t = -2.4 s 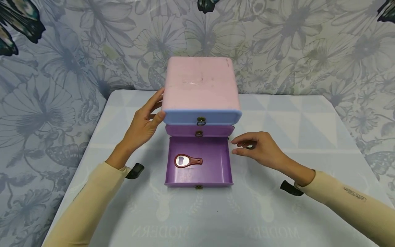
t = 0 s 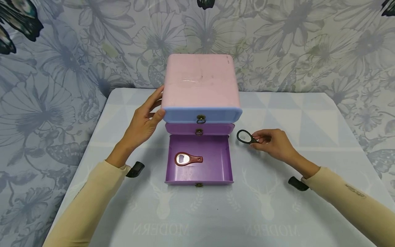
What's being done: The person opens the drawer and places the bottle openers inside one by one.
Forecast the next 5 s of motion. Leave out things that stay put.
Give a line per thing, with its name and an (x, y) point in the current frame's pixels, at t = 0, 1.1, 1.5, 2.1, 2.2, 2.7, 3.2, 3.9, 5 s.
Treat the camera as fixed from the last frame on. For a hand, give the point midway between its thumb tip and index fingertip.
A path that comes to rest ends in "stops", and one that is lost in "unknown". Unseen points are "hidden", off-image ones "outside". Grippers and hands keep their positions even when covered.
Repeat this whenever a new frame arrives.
black bottle opener: (249, 139) (214, 150) (208, 149) (209, 149) (208, 149) stops
right hand: (252, 143) (218, 154) (211, 152) (211, 151) (211, 150) (214, 161) (207, 192) (202, 202) (199, 191)

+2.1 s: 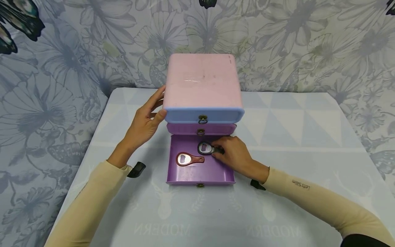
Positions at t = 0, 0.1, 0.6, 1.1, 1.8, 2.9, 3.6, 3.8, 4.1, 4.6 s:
red bottle opener: (189, 159) (189, 159) (189, 159) (189, 159) (189, 159) (189, 156) (189, 144) (190, 140) (188, 137) hidden
black bottle opener: (210, 149) (210, 149) (209, 149) (209, 149) (209, 149) (209, 146) (209, 138) hidden hidden hidden
purple plastic drawer: (201, 163) (201, 163) (201, 163) (201, 163) (201, 163) (201, 159) (200, 152) (200, 150) (200, 147) (200, 142)
right hand: (212, 151) (212, 150) (215, 161) (209, 193) (204, 202) (200, 191) (200, 174) (200, 170) (199, 164) (200, 153)

